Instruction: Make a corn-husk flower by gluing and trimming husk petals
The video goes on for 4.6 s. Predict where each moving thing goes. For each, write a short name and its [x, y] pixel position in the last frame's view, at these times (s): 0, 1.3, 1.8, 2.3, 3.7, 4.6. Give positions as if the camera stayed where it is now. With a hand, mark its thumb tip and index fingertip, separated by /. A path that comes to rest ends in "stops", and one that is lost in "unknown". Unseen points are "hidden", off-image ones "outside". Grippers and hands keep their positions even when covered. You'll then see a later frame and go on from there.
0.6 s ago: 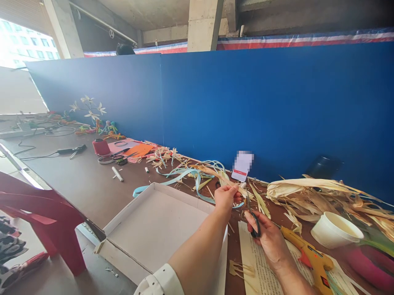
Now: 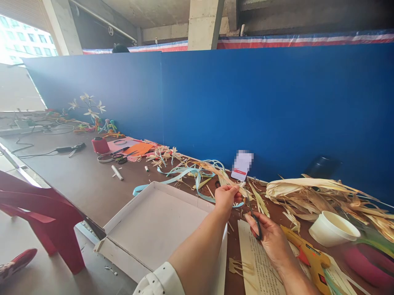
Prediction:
dried corn husk strip: [229, 181] [228, 180] [225, 176] [225, 173] [232, 174] [233, 175]
left hand: [240, 184]/[238, 191] [245, 185]/[241, 194] [245, 185]/[242, 193] [243, 184]/[241, 191] [246, 187]/[246, 191] [247, 189]/[246, 192]
right hand: [246, 216]/[246, 217] [249, 212]/[249, 220] [253, 213]/[255, 223] [250, 216]/[251, 228] [247, 218]/[248, 228] [246, 216]/[248, 228]

